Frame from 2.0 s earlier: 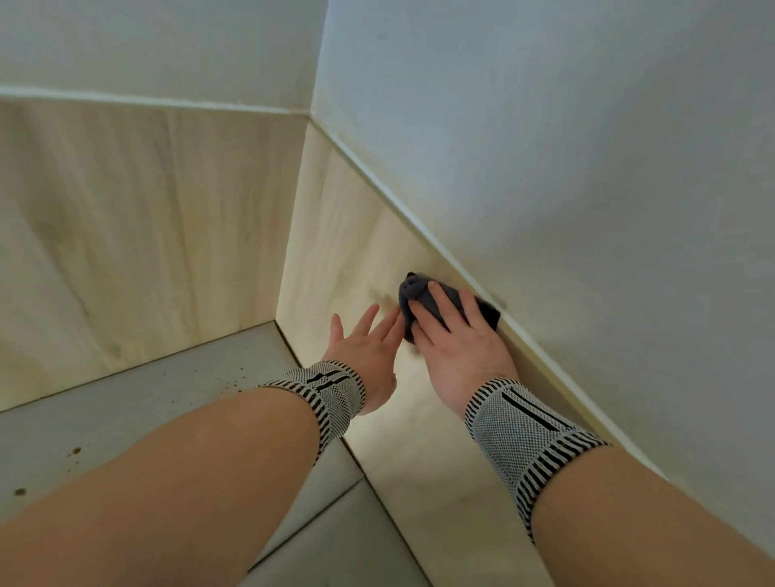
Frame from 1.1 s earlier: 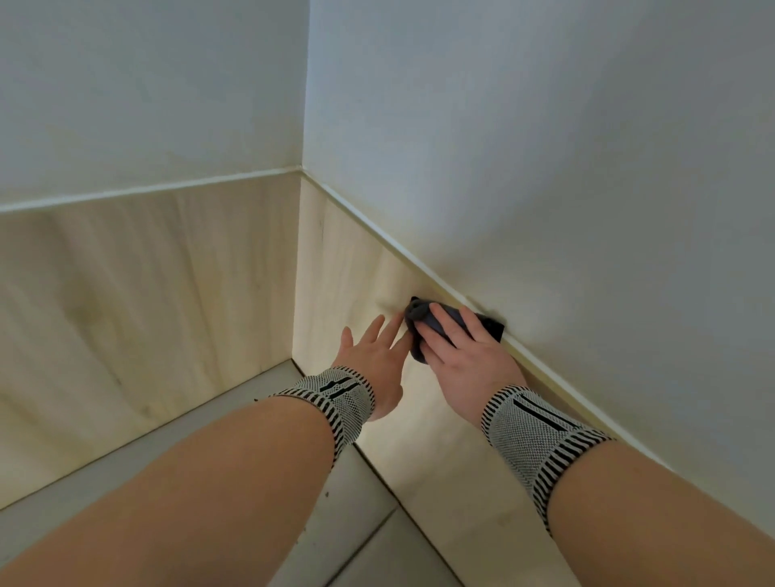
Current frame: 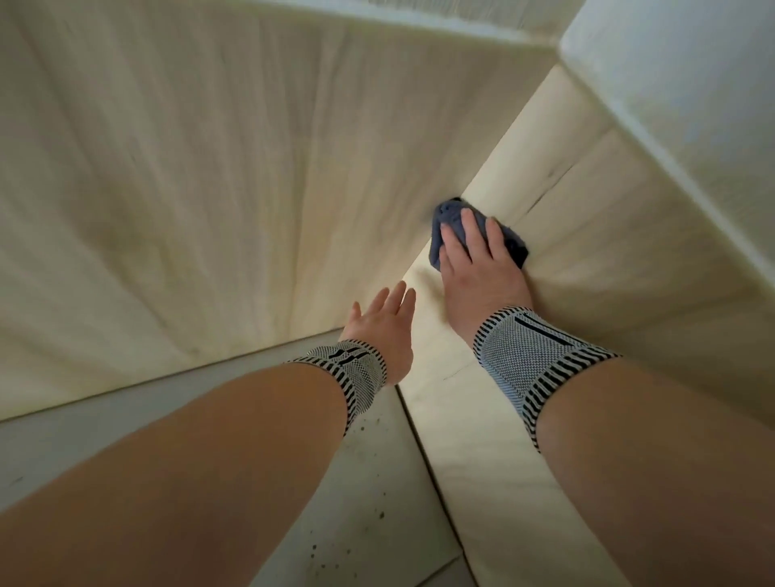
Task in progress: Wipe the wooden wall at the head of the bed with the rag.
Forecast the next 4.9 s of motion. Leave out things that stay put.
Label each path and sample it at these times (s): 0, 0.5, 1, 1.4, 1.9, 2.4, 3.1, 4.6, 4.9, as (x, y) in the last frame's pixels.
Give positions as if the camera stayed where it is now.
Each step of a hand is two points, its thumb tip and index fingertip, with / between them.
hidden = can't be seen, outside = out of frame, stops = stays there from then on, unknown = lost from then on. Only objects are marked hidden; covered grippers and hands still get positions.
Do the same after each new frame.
gray and purple rag: (472, 235) (408, 349) (470, 511) (610, 502) outside hidden hidden hidden hidden
left hand: (398, 338)/(409, 283) (359, 436)/(376, 388) (395, 507)/(418, 452) (474, 573)/(505, 485) unknown
right hand: (442, 275)/(436, 228) (394, 381)/(390, 356) (461, 544)/(462, 519) (591, 552)/(580, 515) unknown

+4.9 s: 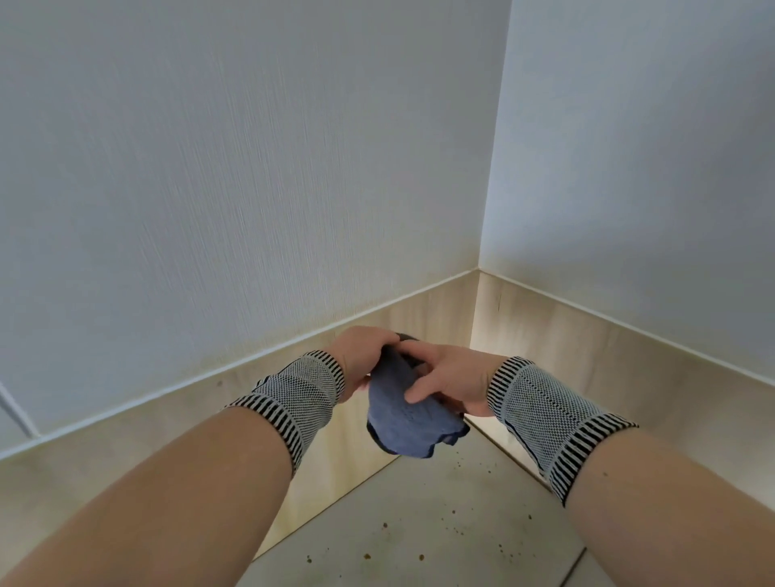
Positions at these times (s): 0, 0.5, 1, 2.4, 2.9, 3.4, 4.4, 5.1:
gray and purple rag: (409, 405) (377, 407) (391, 402) (437, 364) (422, 318) (450, 298) (468, 292) (445, 308)
left hand: (395, 338)/(406, 348) (391, 320)/(403, 342) (383, 310)/(377, 344) (409, 319)/(412, 301) (420, 306)/(431, 288) (417, 308)/(432, 288) (433, 303)/(451, 283) (442, 300)/(452, 283)
right hand: (404, 399)/(376, 359) (400, 374)/(389, 372) (406, 349)/(415, 356) (442, 349)/(439, 349) (416, 323)/(416, 318) (443, 302)/(449, 301) (463, 299)/(465, 299) (436, 312)/(438, 308)

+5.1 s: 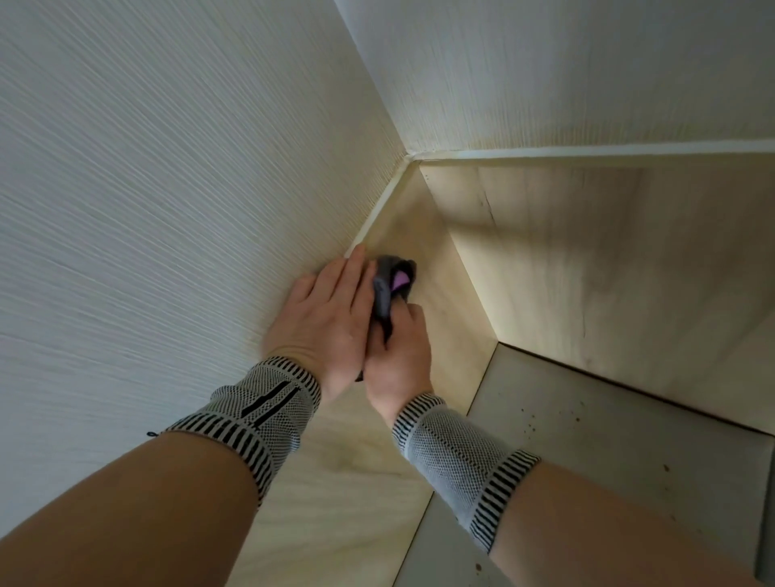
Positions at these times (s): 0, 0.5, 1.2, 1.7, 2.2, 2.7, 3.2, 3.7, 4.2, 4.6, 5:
gray and purple rag: (389, 292) (442, 248) (433, 241) (390, 310) (400, 339) (365, 333) (369, 348) (366, 384) (395, 347) (393, 317) (422, 274)
left hand: (367, 308)/(368, 246) (357, 312)/(368, 248) (355, 317)/(367, 247) (368, 311)/(375, 249) (330, 343)/(340, 281) (329, 365)/(336, 297) (342, 371)/(361, 324) (335, 366)/(352, 306) (336, 367)/(357, 313) (344, 359)/(367, 300) (398, 302)/(411, 253)
right hand: (376, 316)/(377, 296) (435, 268)/(446, 258) (429, 254)/(435, 244) (384, 323)/(390, 306) (385, 350)/(397, 324) (350, 353)/(359, 313) (359, 369)/(370, 334) (351, 406)/(365, 370) (387, 361)/(399, 336) (386, 333)/(396, 306) (413, 289)/(417, 265)

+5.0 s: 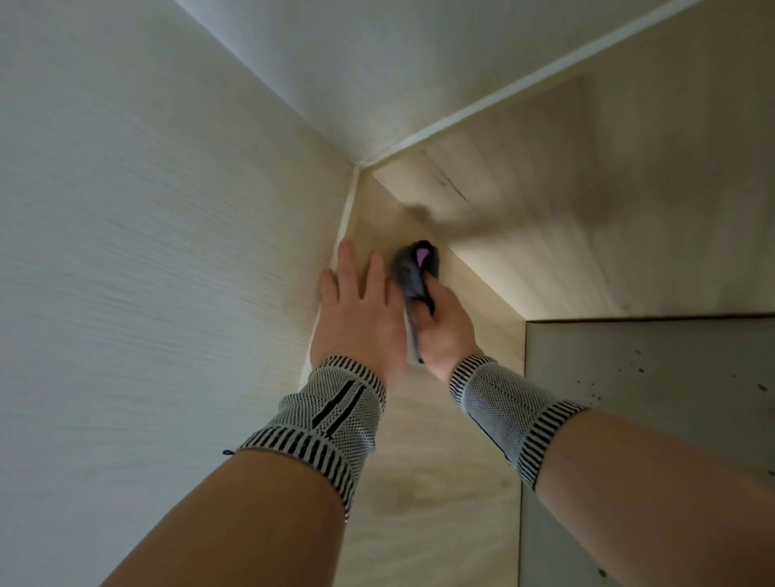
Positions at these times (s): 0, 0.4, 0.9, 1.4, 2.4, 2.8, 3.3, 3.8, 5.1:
gray and purple rag: (415, 276) (416, 228) (441, 257) (449, 317) (455, 396) (465, 354) (443, 281) (476, 293) (476, 352)
left hand: (398, 309)/(394, 257) (410, 315)/(400, 254) (411, 312)/(399, 256) (406, 317)/(400, 260) (428, 368)/(426, 317) (435, 366)/(430, 310) (454, 343)/(448, 286) (482, 349)/(480, 302) (456, 354)/(456, 311)
right hand: (411, 293)/(408, 269) (413, 249)/(413, 226) (439, 275)/(440, 255) (445, 332)/(448, 310) (446, 409)/(451, 373) (454, 364)/(451, 339) (444, 305)/(436, 277) (473, 315)/(470, 292) (472, 363)/(466, 348)

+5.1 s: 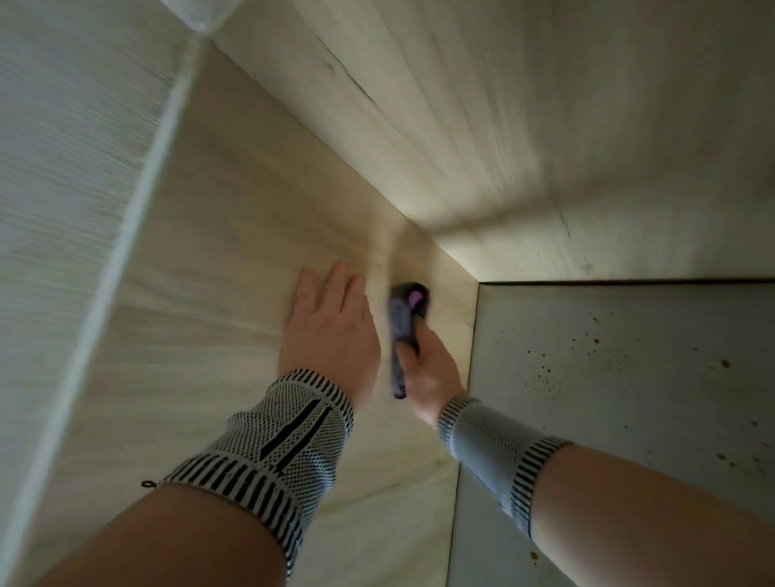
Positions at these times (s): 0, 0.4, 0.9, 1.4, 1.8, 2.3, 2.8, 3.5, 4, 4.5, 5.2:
gray and purple rag: (406, 320) (339, 348) (334, 411) (227, 460) (285, 448) (217, 503) (262, 500) (274, 488) (226, 363) (216, 383) (245, 484)
left hand: (367, 324)/(372, 269) (240, 378)/(245, 285) (140, 472)/(142, 364) (161, 474)/(151, 364) (150, 471)/(154, 364) (164, 471)/(154, 366) (155, 471)/(153, 367) (156, 466)/(153, 363) (157, 479)/(140, 365) (188, 544)/(140, 367) (219, 500)/(212, 398)
right hand: (399, 333)/(396, 315) (331, 370)/(337, 328) (319, 434)/(334, 387) (206, 497)/(213, 435) (260, 477)/(276, 425) (182, 562)/(190, 488) (255, 544)/(260, 483) (251, 534)/(261, 474) (221, 404)/(212, 341) (186, 440)/(182, 363) (224, 543)/(231, 469)

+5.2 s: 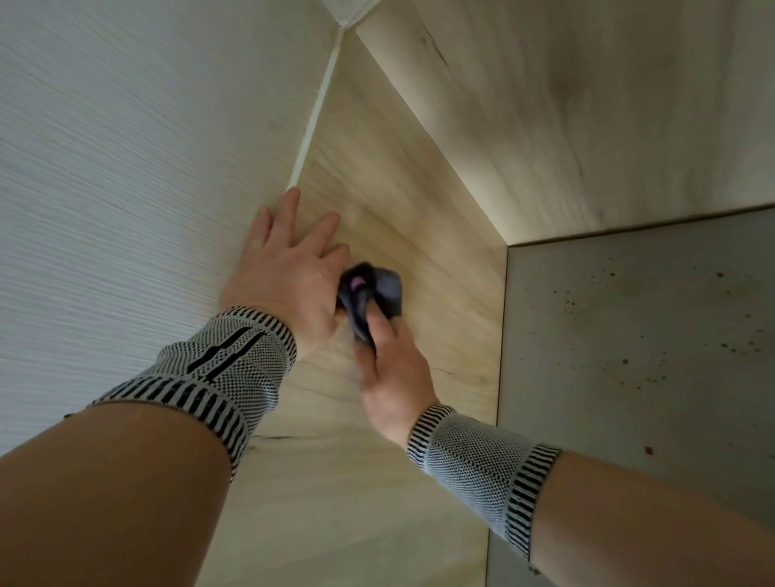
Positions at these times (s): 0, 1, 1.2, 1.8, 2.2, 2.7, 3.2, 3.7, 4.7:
gray and purple rag: (368, 299) (454, 343) (433, 325) (484, 299) (492, 283) (502, 264) (499, 374) (483, 359) (332, 349)
left hand: (357, 297)/(349, 239) (383, 291)/(384, 240) (417, 303)/(412, 254) (454, 318)/(454, 283) (477, 333)/(473, 306) (486, 338)/(480, 320) (482, 355)/(475, 336) (457, 359)/(455, 320) (273, 470)/(263, 379)
right hand: (356, 334)/(357, 292) (447, 364)/(453, 341) (424, 343)/(426, 324) (483, 310)/(485, 295) (490, 293)/(489, 276) (503, 274)/(506, 254) (500, 385)/(500, 373) (488, 367)/(489, 348) (336, 385)/(324, 337)

